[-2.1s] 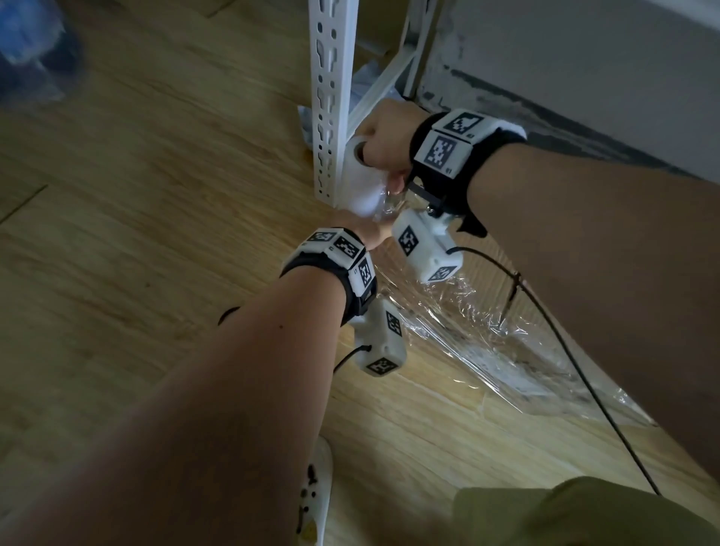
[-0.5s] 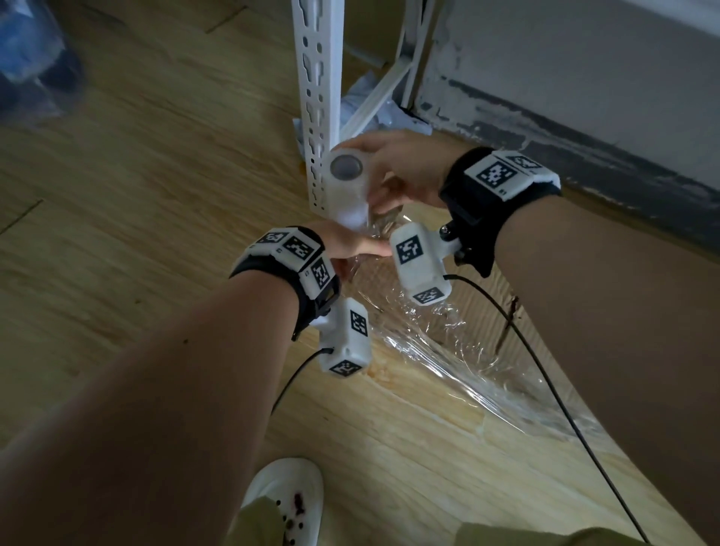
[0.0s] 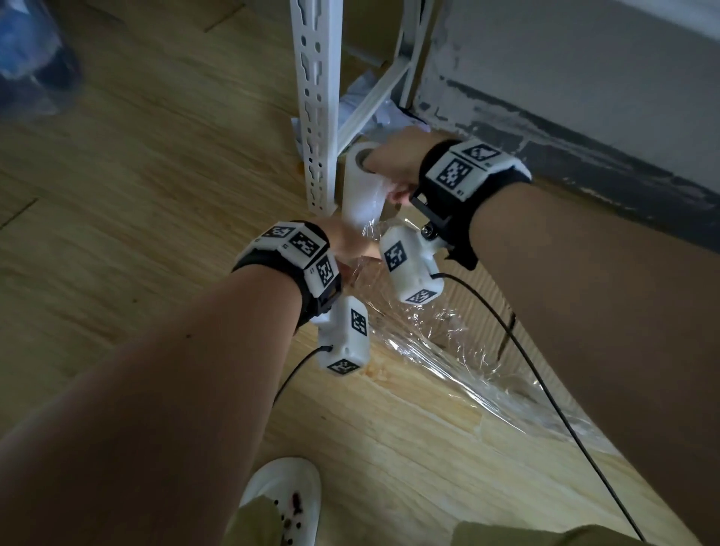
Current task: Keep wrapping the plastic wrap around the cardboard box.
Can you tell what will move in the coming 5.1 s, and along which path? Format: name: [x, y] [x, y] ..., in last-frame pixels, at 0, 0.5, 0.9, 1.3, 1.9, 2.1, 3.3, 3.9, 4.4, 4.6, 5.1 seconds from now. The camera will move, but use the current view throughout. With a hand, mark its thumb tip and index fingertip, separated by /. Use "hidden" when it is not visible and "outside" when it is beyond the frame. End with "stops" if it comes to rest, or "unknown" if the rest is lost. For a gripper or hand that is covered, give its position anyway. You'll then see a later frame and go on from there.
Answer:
roll of plastic wrap: [362, 194] [395, 185] [453, 210] [488, 233] [521, 253] [525, 258] [501, 220] [527, 222] [504, 222] [511, 232] [513, 239]
large flat cardboard box: [482, 331] [488, 337] [489, 333] [502, 343] [526, 362] [539, 382] [529, 357] [553, 392] [548, 394] [537, 397] [523, 414]
right hand: [366, 160]/[375, 166] [412, 136]/[409, 134] [483, 168]/[485, 187] [516, 201]/[485, 205] [565, 227]/[527, 217] [564, 227]/[523, 224] [494, 253]/[504, 239] [533, 251]/[526, 212] [524, 211]/[519, 220] [535, 216]/[542, 229] [579, 215]/[556, 214]

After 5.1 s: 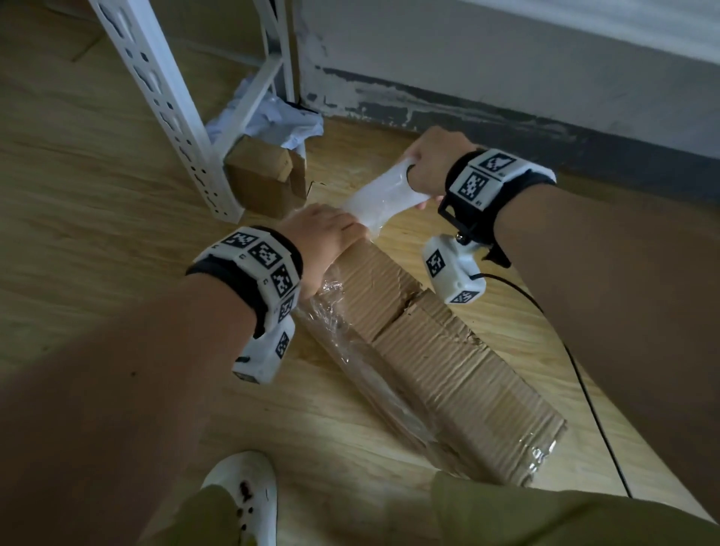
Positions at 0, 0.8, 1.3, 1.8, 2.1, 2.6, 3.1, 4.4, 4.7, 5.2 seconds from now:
roll of plastic wrap: [378, 199] [356, 212] [363, 214] [341, 211] [340, 215] [358, 220] [366, 226] [361, 227] [371, 240] [358, 236]
large flat cardboard box: [416, 349] [415, 375] [380, 385] [307, 405] [293, 405] [275, 413] [280, 414] [293, 421] [296, 414] [303, 422]
left hand: [312, 285]/[364, 236] [316, 287]/[353, 242] [308, 268]/[327, 251] [318, 242]/[320, 220] [318, 248]/[325, 220] [321, 249]/[324, 239] [345, 269]/[327, 241] [315, 255]/[316, 250] [310, 247]/[310, 239] [288, 248]/[287, 246]
right hand: [420, 164]/[409, 169] [392, 172]/[372, 167] [396, 178]/[398, 199] [338, 166]/[354, 174] [332, 212]/[341, 182] [367, 212]/[371, 181] [351, 197]/[372, 169] [346, 180]/[369, 152] [401, 228]/[384, 192] [377, 194]/[390, 180]

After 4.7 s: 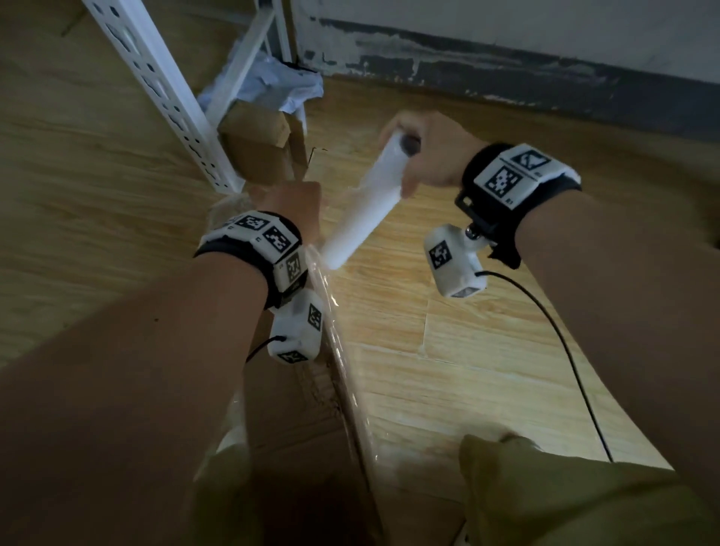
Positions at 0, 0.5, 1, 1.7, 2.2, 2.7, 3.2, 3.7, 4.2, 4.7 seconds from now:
roll of plastic wrap: [369, 203] [356, 199] [359, 214] [403, 216] [396, 226] [391, 232] [418, 196] [443, 209] [447, 192] [448, 194]
large flat cardboard box: [302, 383] [310, 390] [313, 385] [331, 380] [336, 372] [350, 371] [370, 321] [367, 311] [372, 312] [374, 305]
left hand: [307, 213]/[307, 206] [285, 216]/[285, 214] [282, 220]/[281, 223] [275, 207]/[268, 224] [285, 223]/[294, 217] [278, 283]/[276, 227] [281, 262]/[255, 208] [277, 263]/[264, 188] [286, 238]/[306, 231] [275, 300]/[322, 232]
right hand: [401, 187]/[381, 148] [374, 151]/[387, 135] [368, 180]/[407, 166] [413, 174]/[446, 169] [398, 174]/[434, 178] [378, 177]/[416, 174] [424, 126]/[464, 149] [417, 179]/[484, 167] [448, 168]/[471, 138] [426, 165]/[474, 146]

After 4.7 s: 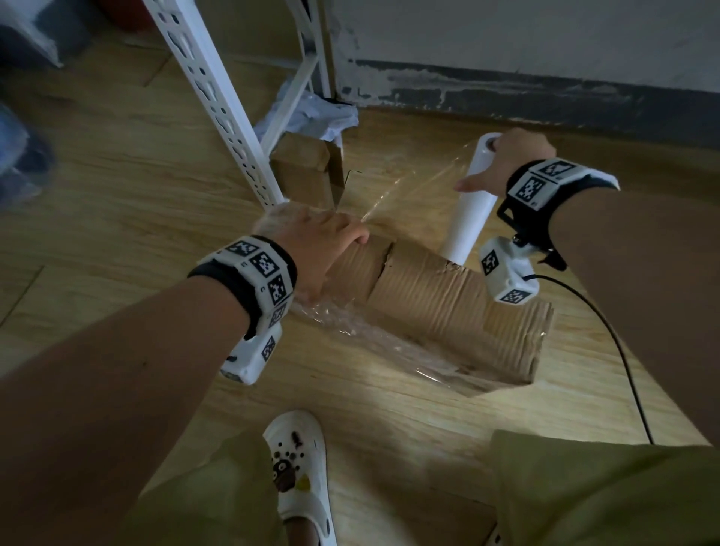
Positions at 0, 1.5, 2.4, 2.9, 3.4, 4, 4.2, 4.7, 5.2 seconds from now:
roll of plastic wrap: [471, 206] [356, 76] [389, 157] [445, 179] [471, 186] [460, 200] [463, 211] [468, 231] [463, 249]
large flat cardboard box: [405, 304] [388, 226] [347, 190] [377, 198] [376, 197] [389, 227] [385, 227] [383, 224] [382, 253]
left hand: [319, 298]/[359, 240] [374, 267]/[363, 205] [334, 189]/[318, 156] [371, 230]/[364, 174] [354, 235]/[339, 174] [380, 238]/[348, 206] [379, 236]/[356, 229] [364, 225]/[344, 224] [348, 251]/[346, 257]
right hand: [451, 181]/[495, 164] [379, 100]/[372, 92] [408, 144]/[424, 129] [425, 149]/[442, 175] [435, 182]/[450, 186] [419, 190]/[446, 207] [427, 207]/[449, 214] [431, 205]/[452, 222] [428, 231]/[445, 247]

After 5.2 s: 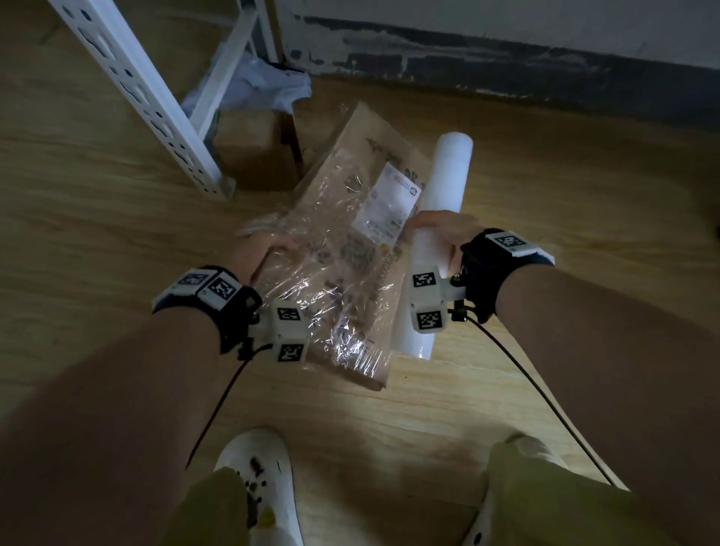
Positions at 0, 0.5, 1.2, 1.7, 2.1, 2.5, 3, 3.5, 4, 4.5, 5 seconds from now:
roll of plastic wrap: [434, 240] [437, 257] [448, 256] [494, 272] [478, 294] [457, 297] [449, 264] [485, 217] [461, 207] [458, 212] [449, 233]
large flat cardboard box: [343, 248] [359, 269] [377, 266] [384, 266] [383, 268] [377, 272] [365, 255] [412, 232] [392, 239] [373, 232] [352, 232]
left hand: [303, 247]/[302, 253] [308, 274]/[304, 284] [377, 301]/[350, 228] [373, 303]/[350, 228] [380, 276]/[342, 222] [325, 233]/[310, 242] [349, 210]/[329, 196] [445, 197]/[426, 206] [407, 195]/[413, 150] [382, 187]/[385, 151] [341, 185]/[348, 151]
right hand: [395, 221]/[414, 237] [408, 249]/[425, 258] [419, 244]/[431, 248] [460, 250]/[476, 269] [455, 270]/[481, 290] [438, 277]/[442, 288] [417, 239]/[428, 254] [439, 185]/[466, 203] [420, 181]/[444, 198] [420, 194]/[440, 206] [428, 211]/[443, 230]

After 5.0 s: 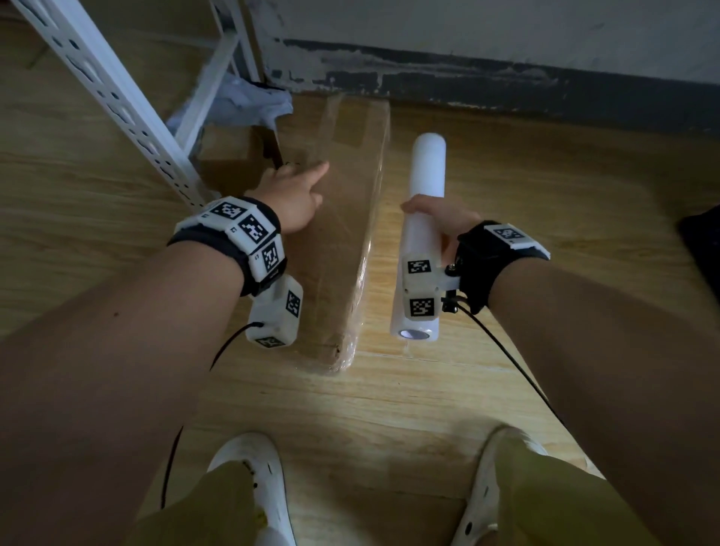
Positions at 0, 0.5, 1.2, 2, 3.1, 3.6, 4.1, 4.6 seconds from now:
roll of plastic wrap: [422, 234] [386, 238] [369, 245] [378, 271] [447, 281] [471, 304] [470, 309] [462, 296]
large flat cardboard box: [332, 236] [327, 238] [311, 255] [369, 292] [372, 290] [379, 294] [379, 295] [371, 294]
left hand: [319, 193]/[324, 162] [355, 222]/[301, 159] [299, 232]/[277, 225] [321, 316]/[344, 245] [331, 327]/[342, 248] [398, 310]/[370, 237] [361, 278]/[329, 238] [340, 269]/[301, 243]
right hand: [401, 214]/[416, 232] [346, 216]/[381, 235] [331, 238]/[361, 247] [342, 258]/[367, 264] [419, 268]/[435, 279] [445, 285]/[472, 299] [442, 282]/[472, 305] [438, 284]/[445, 293]

